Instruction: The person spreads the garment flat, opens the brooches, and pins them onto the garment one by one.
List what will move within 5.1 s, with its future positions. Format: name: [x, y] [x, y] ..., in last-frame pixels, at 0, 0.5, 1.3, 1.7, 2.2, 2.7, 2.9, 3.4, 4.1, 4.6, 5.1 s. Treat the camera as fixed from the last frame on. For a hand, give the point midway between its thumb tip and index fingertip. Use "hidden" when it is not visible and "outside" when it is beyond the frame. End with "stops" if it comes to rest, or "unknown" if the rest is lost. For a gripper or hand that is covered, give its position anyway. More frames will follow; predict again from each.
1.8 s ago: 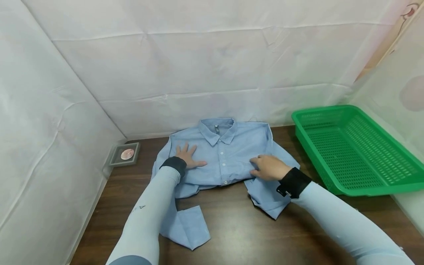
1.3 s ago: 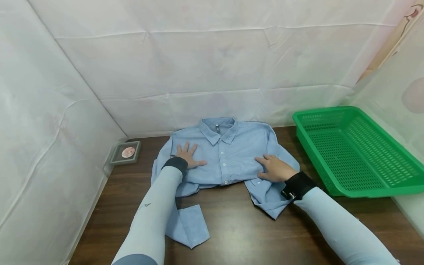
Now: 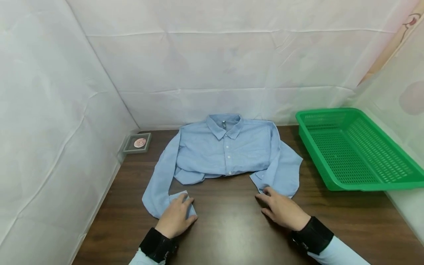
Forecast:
left hand: [194, 209] [180, 206] [174, 203] [187, 181] [182, 176] [179, 177] [180, 178] [182, 177] [182, 165] [179, 153] [180, 150]
right hand: [259, 204] [284, 207] [304, 201] [263, 186] [281, 168] [284, 164] [283, 163] [279, 162] [278, 158] [279, 146] [276, 153]

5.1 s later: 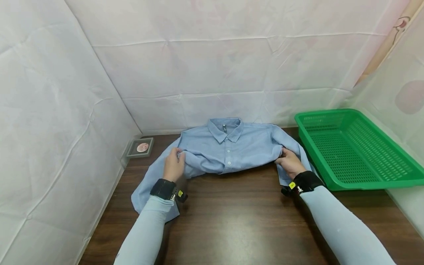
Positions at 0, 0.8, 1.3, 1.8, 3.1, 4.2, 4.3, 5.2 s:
light blue button-up shirt: [229, 157] [228, 160] [227, 158] [228, 165] [228, 169] stops
left hand: [181, 152] [183, 181] [176, 163] [173, 170] [183, 207] [183, 208] [183, 208] [175, 198]
right hand: [277, 155] [277, 161] [275, 151] [277, 159] [283, 163] [277, 157] [273, 160] [278, 167]

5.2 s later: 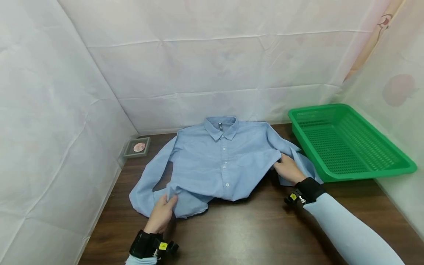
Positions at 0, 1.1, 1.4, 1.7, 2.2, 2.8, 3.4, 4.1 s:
light blue button-up shirt: [225, 166] [227, 181] [227, 183] [227, 184] stops
left hand: [174, 196] [167, 212] [169, 221] [165, 226] [162, 224] outside outside [212, 214]
right hand: [273, 162] [296, 197] [297, 221] [288, 220] [279, 223] outside [253, 260] [247, 228]

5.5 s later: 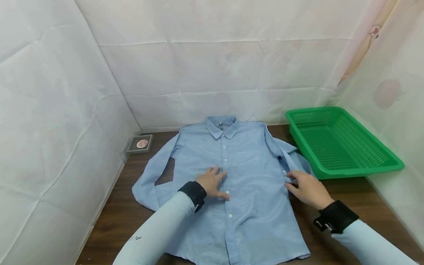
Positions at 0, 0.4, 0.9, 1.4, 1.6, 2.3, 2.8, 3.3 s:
left hand: [227, 185] [192, 179] [224, 183] [251, 183] stops
right hand: [286, 182] [301, 184] [308, 186] [303, 171] [299, 171] [307, 156] [335, 111] [375, 102]

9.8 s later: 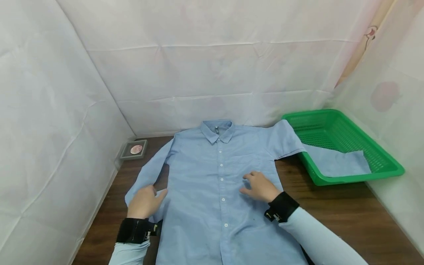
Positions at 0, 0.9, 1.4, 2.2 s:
left hand: [160, 197] [153, 222] [152, 222] [120, 183]
right hand: [241, 185] [228, 182] stops

